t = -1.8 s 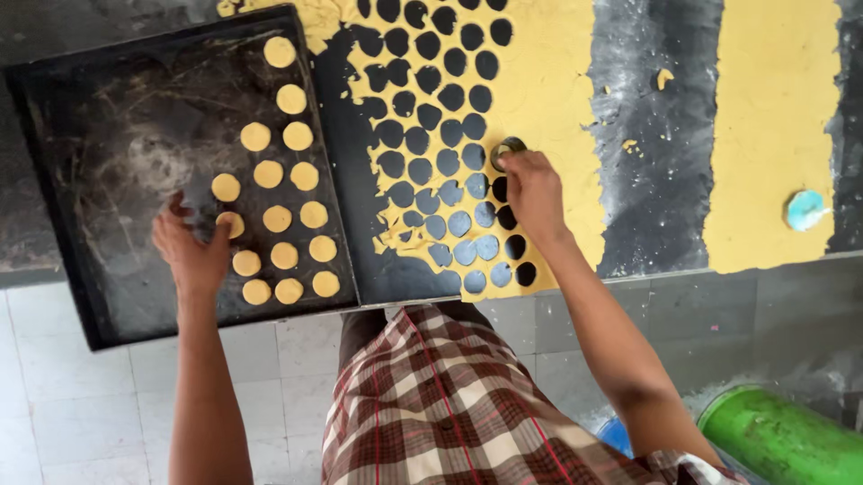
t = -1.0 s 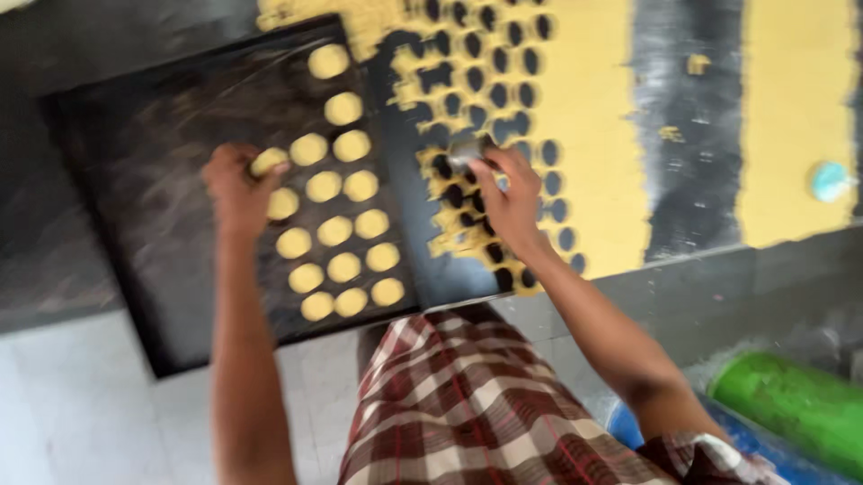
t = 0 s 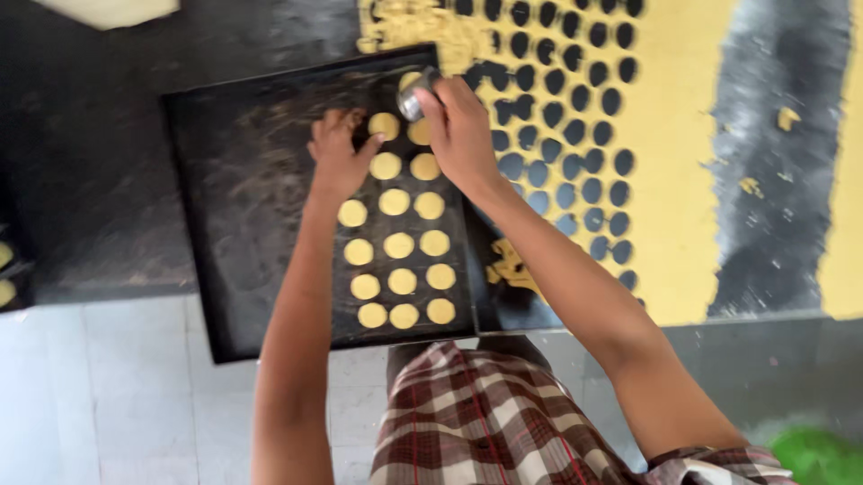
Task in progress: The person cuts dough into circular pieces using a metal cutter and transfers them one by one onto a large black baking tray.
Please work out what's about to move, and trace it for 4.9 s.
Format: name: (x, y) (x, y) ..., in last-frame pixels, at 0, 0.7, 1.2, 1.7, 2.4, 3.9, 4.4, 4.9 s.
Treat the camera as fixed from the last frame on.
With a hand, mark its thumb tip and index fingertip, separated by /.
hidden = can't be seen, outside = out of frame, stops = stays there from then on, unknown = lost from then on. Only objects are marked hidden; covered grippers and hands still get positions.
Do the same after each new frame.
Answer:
metal cylindrical dough cutter: (417, 98) (605, 103) (436, 89) (648, 93) (531, 89) (679, 27) (434, 199) (579, 130)
round yellow dough piece: hidden hidden (352, 143) (362, 126) stops
round yellow dough piece: hidden hidden hidden hidden (376, 91) (397, 82) stops
left hand: (377, 140)/(360, 116) (342, 137)/(319, 118) (345, 147)/(334, 134) (330, 135)/(293, 108) (377, 101)/(364, 79) (333, 107)/(306, 84) (334, 303)/(312, 291) (360, 300)/(346, 289)
right hand: (421, 100)/(437, 107) (601, 79)/(602, 104) (448, 98)/(456, 101) (655, 97)/(651, 86) (549, 85)/(550, 90) (688, 45)/(682, 30) (440, 175)/(441, 185) (591, 130)/(588, 135)

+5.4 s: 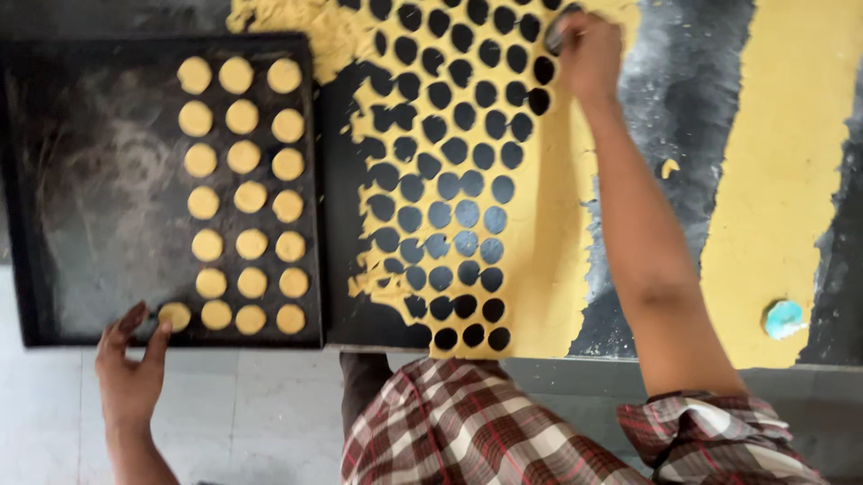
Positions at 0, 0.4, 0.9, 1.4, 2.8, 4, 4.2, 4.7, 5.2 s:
metal cylindrical dough cutter: (562, 30) (209, 233) (482, 247) (528, 319) (549, 362) (457, 284) (534, 290) (317, 221) (388, 232)
round yellow dough piece: hidden hidden hidden hidden hidden hidden hidden (306, 237) (192, 168)
left hand: (166, 329)/(143, 308) (171, 310)/(147, 290) (245, 314)/(235, 283) (226, 316)/(201, 292) (157, 234)/(136, 218) (183, 196)/(160, 183) (166, 199)/(130, 166) (160, 197)/(141, 175) (193, 162)/(191, 147)
right hand: (569, 22)/(565, 22) (232, 222)/(235, 221) (488, 247)/(489, 250) (533, 346)/(529, 332) (545, 383)/(543, 372) (466, 299)/(469, 295) (537, 320)/(529, 306) (331, 197)/(335, 213) (407, 232)/(408, 236)

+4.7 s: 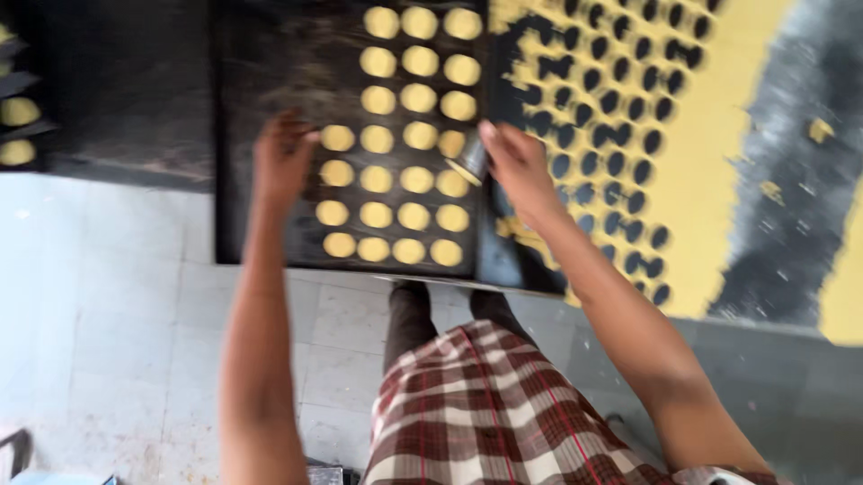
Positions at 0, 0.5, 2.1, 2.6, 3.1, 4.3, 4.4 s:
metal cylindrical dough cutter: (472, 159) (543, 172) (713, 187) (562, 120) (514, 50) (348, 178) (429, 161)
round yellow dough piece: (464, 172) (349, 111) (364, 101) stops
round yellow dough piece: hidden hidden hidden (546, 137) (370, 43) (373, 18) (373, 18)
left hand: (314, 138)/(300, 116) (344, 108)/(343, 94) (339, 73)/(328, 45) (311, 80)/(293, 61) (365, 51)/(356, 36) (324, 231)/(315, 218) (335, 237)/(317, 222)
right hand: (492, 134)/(489, 153) (565, 171)/(561, 177) (703, 209)/(703, 199) (584, 96)/(579, 124) (525, 61)/(524, 84) (360, 173)/(362, 169) (443, 159)/(447, 172)

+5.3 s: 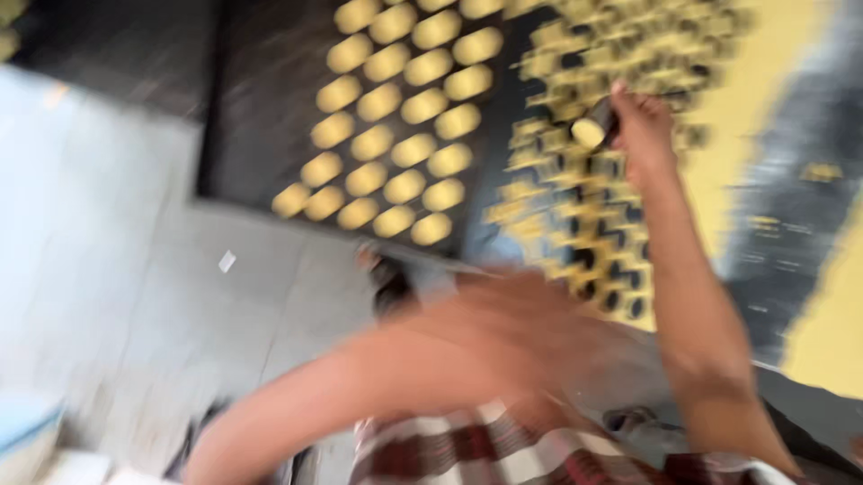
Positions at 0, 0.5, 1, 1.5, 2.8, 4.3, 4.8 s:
metal cylindrical dough cutter: (597, 123) (271, 152) (669, 161) (717, 102) (747, 83) (757, 60) (360, 46)
round yellow dough piece: (587, 133) (248, 169) (304, 159) (322, 164) stops
left hand: (487, 332)/(505, 308) (264, 307)/(254, 294) (310, 176)/(305, 140) (282, 186)/(236, 145) (279, 157)/(243, 126) (315, 161)/(263, 101) (320, 101)/(285, 55)
right hand: (618, 81)/(621, 110) (263, 134)/(283, 137) (680, 167)/(670, 169) (740, 82)/(736, 91) (759, 83)/(753, 82) (771, 56)/(765, 50) (372, 31)/(375, 41)

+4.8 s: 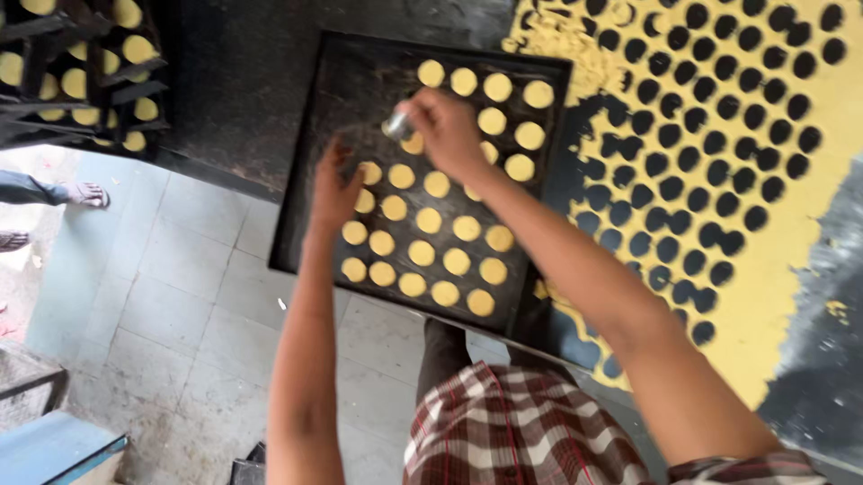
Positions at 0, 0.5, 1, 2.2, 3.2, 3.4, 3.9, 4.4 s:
metal cylindrical dough cutter: (399, 124) (673, 169) (804, 102) (850, 117) (399, 73) (466, 57) outside (825, 49)
round yellow dough piece: hidden (374, 140) (398, 146) stops
round yellow dough piece: hidden hidden hidden hidden hidden (399, 82) (422, 81) (422, 81)
left hand: (363, 167)/(334, 129) (370, 144)/(363, 126) (357, 190)/(326, 151) (374, 119)/(360, 93) (388, 112)/(372, 91) (399, 102)/(383, 82) (378, 115)/(361, 93) (308, 231)/(285, 212)
right hand: (410, 111)/(413, 118) (701, 163)/(692, 174) (833, 98)/(826, 98) outside (407, 56)/(418, 62) (475, 62)/(481, 71) outside outside/(851, 30)

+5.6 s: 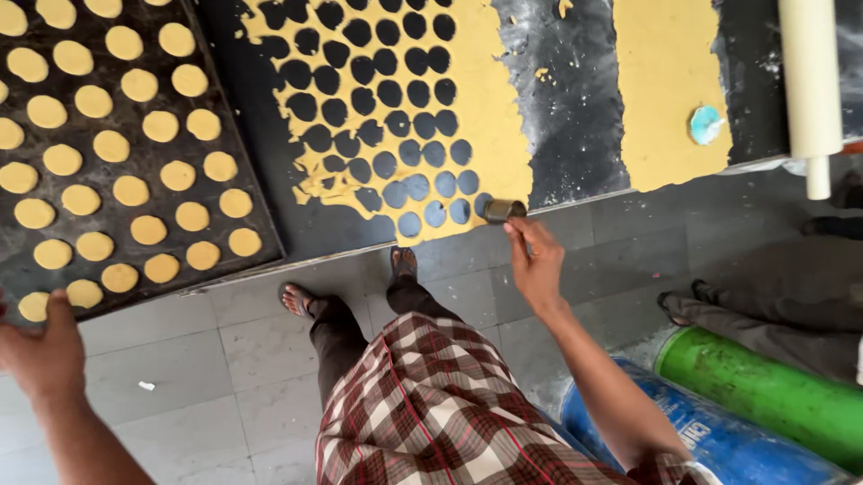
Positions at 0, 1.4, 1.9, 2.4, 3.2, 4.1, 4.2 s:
metal cylindrical dough cutter: (503, 212) (30, 213) outside outside (493, 228) (518, 198) (522, 191)
round yellow dough piece: (36, 306) outside (21, 320) stops
left hand: (74, 296)/(16, 295) (53, 322)/outside (15, 200)/outside (12, 150)/outside (486, 246)/(506, 200) (481, 237)/(479, 191) (450, 215)/(434, 171)
right hand: (506, 224)/(506, 216) (122, 232)/(141, 228) (208, 267)/(217, 265) (315, 241)/(318, 240) (495, 239)/(491, 234) (524, 219)/(522, 208) (529, 211)/(525, 195)

